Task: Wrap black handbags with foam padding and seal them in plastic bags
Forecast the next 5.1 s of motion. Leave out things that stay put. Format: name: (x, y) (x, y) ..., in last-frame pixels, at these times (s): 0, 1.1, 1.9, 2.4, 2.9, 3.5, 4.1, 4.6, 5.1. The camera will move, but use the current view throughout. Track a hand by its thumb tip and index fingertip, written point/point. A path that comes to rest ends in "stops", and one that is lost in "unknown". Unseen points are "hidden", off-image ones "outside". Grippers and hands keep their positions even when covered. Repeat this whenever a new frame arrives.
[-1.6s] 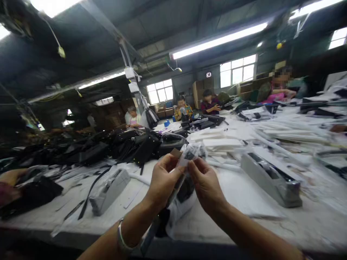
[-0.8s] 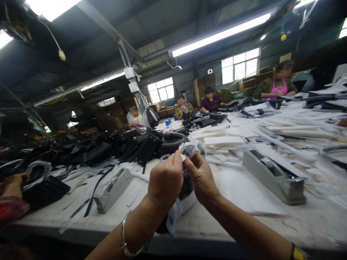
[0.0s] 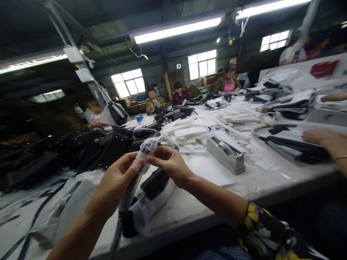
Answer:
black handbag with plastic-wrapped strap: (147, 192) (152, 185) (144, 197) (143, 199) (145, 196) (144, 198) (149, 197) (153, 180) (156, 170)
left hand: (145, 158)/(145, 153) (145, 158)/(144, 155) (150, 164)/(150, 159) (148, 165)/(153, 162) (147, 165)/(150, 162) (146, 165)/(143, 158) (135, 202)/(136, 184) (148, 176)/(150, 170) (160, 157)/(158, 156)
right hand: (147, 161)/(146, 155) (245, 160)/(247, 161) (153, 164)/(157, 170) (154, 165)/(160, 173) (159, 164)/(156, 169) (152, 171)/(144, 163) (138, 143)/(140, 149) unknown

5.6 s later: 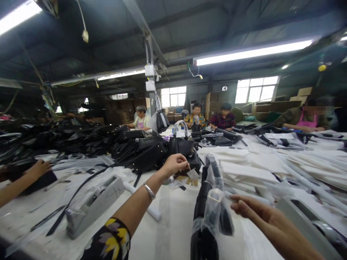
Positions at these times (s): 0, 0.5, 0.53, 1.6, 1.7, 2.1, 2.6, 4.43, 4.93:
brown hang tag with string: (193, 175) (220, 189) (222, 196) (260, 242) (258, 245) outside outside (230, 257) (250, 259)
left hand: (191, 163)/(188, 164) (226, 148)/(217, 146) (227, 149)/(219, 146) (273, 220)/(254, 214) (272, 220)/(255, 218) outside/(267, 248) (279, 221)/(259, 225) (194, 227)/(197, 226) (221, 247)/(220, 221)
right hand: (237, 206)/(229, 199) (216, 175)/(212, 160) (217, 176)/(213, 162) (290, 213)/(259, 179) (298, 222)/(259, 183) (301, 229)/(258, 196) (268, 241)/(252, 212) unknown

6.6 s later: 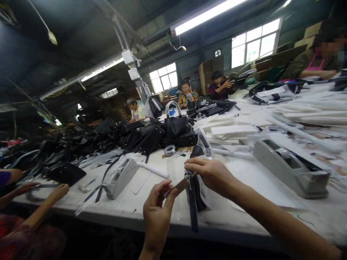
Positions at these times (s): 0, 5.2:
left hand: (175, 191)/(170, 184) (206, 115)/(204, 115)

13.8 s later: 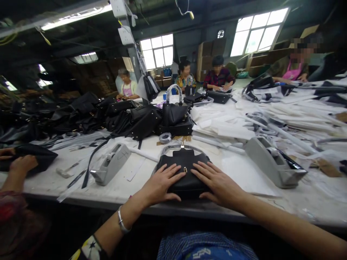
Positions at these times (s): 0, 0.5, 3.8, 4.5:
black handbag with gold clasp: (183, 174) (187, 181) (188, 178) (188, 178)
left hand: (180, 201)/(186, 175) (174, 197)/(191, 194) unknown
right hand: (203, 195)/(192, 172) (206, 194)/(193, 188) (205, 127)/(205, 129) (208, 143)/(209, 143)

